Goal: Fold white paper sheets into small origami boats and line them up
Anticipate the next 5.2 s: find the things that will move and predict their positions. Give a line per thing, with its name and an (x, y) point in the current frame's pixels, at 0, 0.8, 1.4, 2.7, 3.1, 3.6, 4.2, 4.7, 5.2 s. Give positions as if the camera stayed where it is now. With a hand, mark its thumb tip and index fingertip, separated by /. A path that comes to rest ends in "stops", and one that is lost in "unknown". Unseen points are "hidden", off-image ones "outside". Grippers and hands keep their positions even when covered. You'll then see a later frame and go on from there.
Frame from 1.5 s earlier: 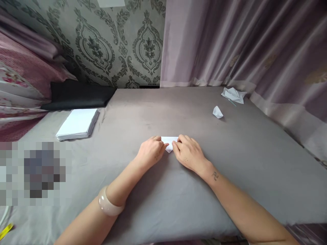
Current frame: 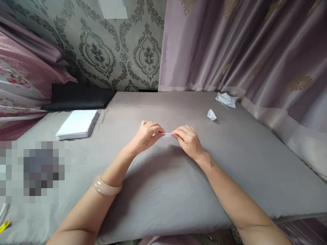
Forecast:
folded white origami paper: (167, 135) (165, 139) (166, 139) (165, 139) (165, 139) (167, 139) (165, 139) (172, 140) (172, 144)
left hand: (164, 135)/(164, 136) (159, 141)/(158, 143) (158, 142)/(158, 144) (158, 139)/(154, 143) (158, 139)/(154, 143) (162, 143)/(165, 143) (152, 151)/(158, 150) (171, 142)/(169, 141) (173, 137)/(174, 140)
right hand: (174, 135)/(171, 136) (171, 142)/(170, 143) (177, 143)/(174, 146) (174, 140)/(176, 144) (174, 140)/(176, 144) (173, 140)/(170, 140) (177, 149)/(171, 147) (177, 143)/(175, 142) (177, 136)/(176, 136)

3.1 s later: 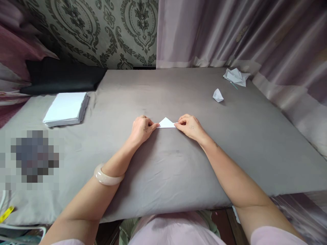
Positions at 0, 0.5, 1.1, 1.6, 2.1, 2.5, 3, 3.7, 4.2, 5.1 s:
folded white origami paper: (166, 124) (168, 123) (166, 124) (174, 125) (174, 129) (172, 126) (175, 126) (174, 127) (177, 132) (177, 134)
left hand: (157, 124)/(154, 128) (162, 128)/(165, 128) (152, 137)/(159, 135) (172, 127)/(170, 126) (175, 122)/(175, 124) (169, 120)/(171, 121) (172, 122)/(175, 121) (173, 123)/(176, 121) (176, 124)/(177, 122) (176, 120)/(176, 121)
right hand: (175, 124)/(178, 129) (175, 125)/(171, 125) (179, 134)/(173, 132) (179, 128)/(176, 127) (180, 120)/(178, 121) (177, 124)/(180, 122) (179, 123)/(173, 119) (177, 124)/(170, 119) (179, 122)/(173, 122) (177, 121)/(178, 120)

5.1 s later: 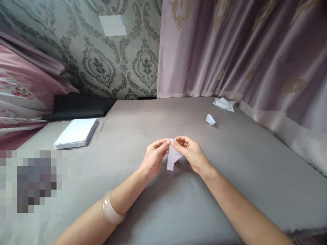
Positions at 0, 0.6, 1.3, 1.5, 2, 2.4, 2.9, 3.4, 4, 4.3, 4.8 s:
folded white origami paper: (173, 154) (173, 156) (172, 160) (170, 160) (173, 158) (175, 159) (176, 159) (184, 160) (171, 138) stops
left hand: (171, 142)/(172, 143) (169, 143)/(170, 146) (168, 146)/(167, 148) (167, 144)/(165, 147) (170, 143)/(170, 147) (172, 145)/(170, 149) (171, 146)/(171, 147) (172, 151)/(179, 149) (176, 151)/(175, 152) (169, 141)/(168, 139) (166, 139)/(169, 137)
right hand: (173, 143)/(174, 142) (171, 144)/(170, 143) (173, 149)/(169, 150) (170, 152)/(166, 150) (171, 145)/(167, 149) (171, 147)/(168, 151) (172, 146)/(173, 150) (174, 148)/(178, 151) (170, 146)/(171, 150) (170, 146)/(169, 150) (180, 143)/(175, 140)

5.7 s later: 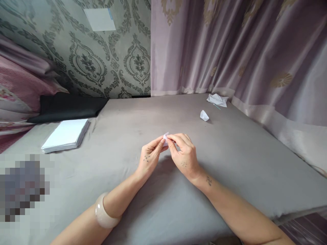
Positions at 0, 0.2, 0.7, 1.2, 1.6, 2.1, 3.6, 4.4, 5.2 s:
folded white origami paper: (166, 140) (167, 141) (168, 144) (170, 147) (169, 150) (167, 155) (169, 155) (172, 156) (172, 156)
left hand: (166, 141)/(168, 135) (167, 142)/(170, 136) (168, 143)/(171, 138) (168, 141)/(170, 138) (166, 139)/(166, 137) (165, 140)/(164, 143) (165, 141)/(165, 145) stops
right hand: (170, 140)/(165, 139) (170, 140)/(166, 141) (170, 139)/(165, 142) (169, 138)/(172, 137) (169, 138)/(164, 138) (167, 141)/(165, 142) (164, 143)/(163, 146) (165, 144)/(166, 147) (165, 145)/(165, 148)

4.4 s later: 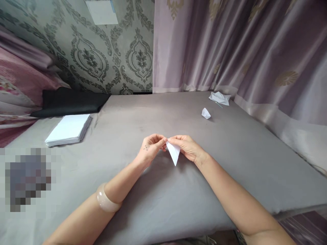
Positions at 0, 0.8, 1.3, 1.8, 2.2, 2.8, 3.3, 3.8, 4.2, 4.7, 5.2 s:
folded white origami paper: (174, 152) (173, 152) (174, 148) (172, 147) (167, 145) (166, 140) (163, 140) (165, 140) (168, 140) (168, 140) (160, 140)
left hand: (169, 139)/(166, 141) (169, 140)/(166, 142) (168, 139)/(169, 136) (166, 137)/(167, 136) (162, 133)/(162, 134) (165, 136)/(166, 135) (163, 141)/(166, 135) (162, 141)/(164, 136) (164, 144)/(170, 139) (161, 143)/(164, 139) (159, 143)/(163, 135)
right hand: (167, 140)/(167, 143) (166, 141)/(166, 144) (168, 139)/(166, 140) (167, 138)/(164, 140) (165, 142)/(163, 139) (166, 137)/(165, 137) (167, 145)/(162, 135) (170, 140)/(165, 139) (172, 140)/(168, 135) (172, 141)/(168, 134) (167, 143)/(163, 142)

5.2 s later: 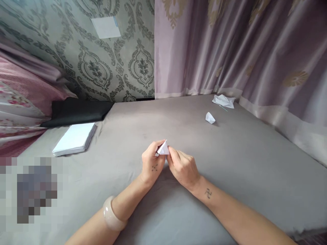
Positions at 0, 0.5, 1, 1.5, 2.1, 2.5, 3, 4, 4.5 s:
folded white origami paper: (163, 148) (166, 148) (169, 150) (168, 152) (169, 153) (168, 153) (169, 153) (167, 150) (171, 155)
left hand: (162, 151)/(166, 143) (165, 149)/(163, 148) (164, 150)/(165, 152) (161, 152)/(166, 150) (163, 154)/(165, 156) (162, 155)/(164, 158) (165, 154)/(167, 156) (165, 146)/(163, 150) (171, 151)/(171, 155)
right hand: (171, 152)/(167, 151) (174, 150)/(170, 146) (171, 146)/(170, 147) (174, 150)/(167, 147) (176, 154)/(169, 152) (179, 155)/(169, 152) (174, 151)/(174, 154) (171, 147)/(169, 149) (171, 144)/(170, 149)

